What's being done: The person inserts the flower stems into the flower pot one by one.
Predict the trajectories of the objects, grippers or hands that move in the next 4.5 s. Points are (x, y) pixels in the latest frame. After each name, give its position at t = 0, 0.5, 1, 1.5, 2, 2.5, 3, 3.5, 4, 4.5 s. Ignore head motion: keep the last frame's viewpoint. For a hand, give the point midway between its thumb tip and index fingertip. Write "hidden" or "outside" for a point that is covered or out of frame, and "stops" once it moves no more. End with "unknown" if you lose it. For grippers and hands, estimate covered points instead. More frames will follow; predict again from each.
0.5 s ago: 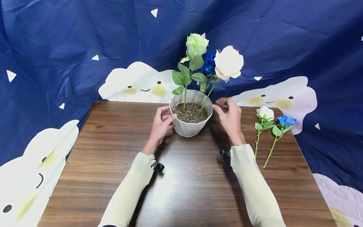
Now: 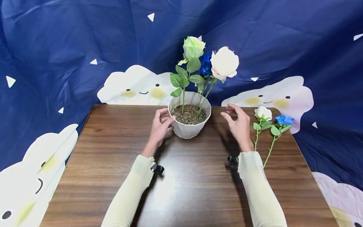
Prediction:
white rose: (259, 127) (259, 127) (259, 127) (259, 127) (261, 126) (262, 127) (262, 122) (270, 112) (279, 103) (274, 97)
right hand: (229, 109) (247, 113) (258, 120) (264, 130) (260, 136) (258, 135) (257, 129) (259, 121) (261, 112) (260, 105)

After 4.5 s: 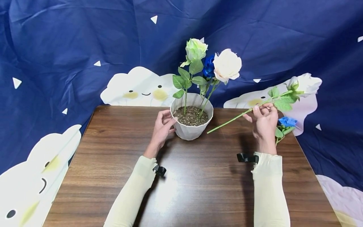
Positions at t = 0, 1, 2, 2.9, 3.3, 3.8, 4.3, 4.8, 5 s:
white rose: (277, 98) (276, 84) (246, 82) (209, 81) (194, 76) (194, 74) (193, 78) (190, 83) (192, 84)
right hand: (263, 106) (255, 94) (224, 93) (200, 95) (192, 94) (191, 93) (189, 97) (191, 99) (191, 100)

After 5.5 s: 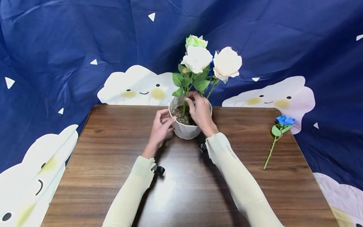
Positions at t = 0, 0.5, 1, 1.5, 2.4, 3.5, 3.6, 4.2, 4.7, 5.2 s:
light blue rose: (278, 133) (278, 133) (278, 133) (278, 133) (278, 133) (279, 134) (279, 133) (282, 135) (280, 133) (279, 125)
right hand: (190, 97) (199, 101) (231, 101) (254, 105) (291, 132) (280, 144) (279, 144) (276, 144) (274, 140) (273, 133)

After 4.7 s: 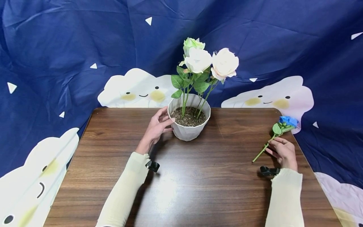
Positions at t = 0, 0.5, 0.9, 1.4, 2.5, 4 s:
light blue rose: (278, 132) (278, 125) (280, 119) (281, 110) (273, 97) (251, 84)
right hand: (273, 139) (272, 133) (270, 127) (270, 120) (258, 108) (234, 97)

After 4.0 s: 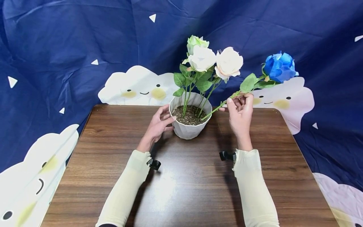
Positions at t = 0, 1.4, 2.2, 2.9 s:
light blue rose: (255, 84) (211, 97) (200, 97) (196, 100)
right hand: (237, 97) (204, 103) (197, 104) (196, 108)

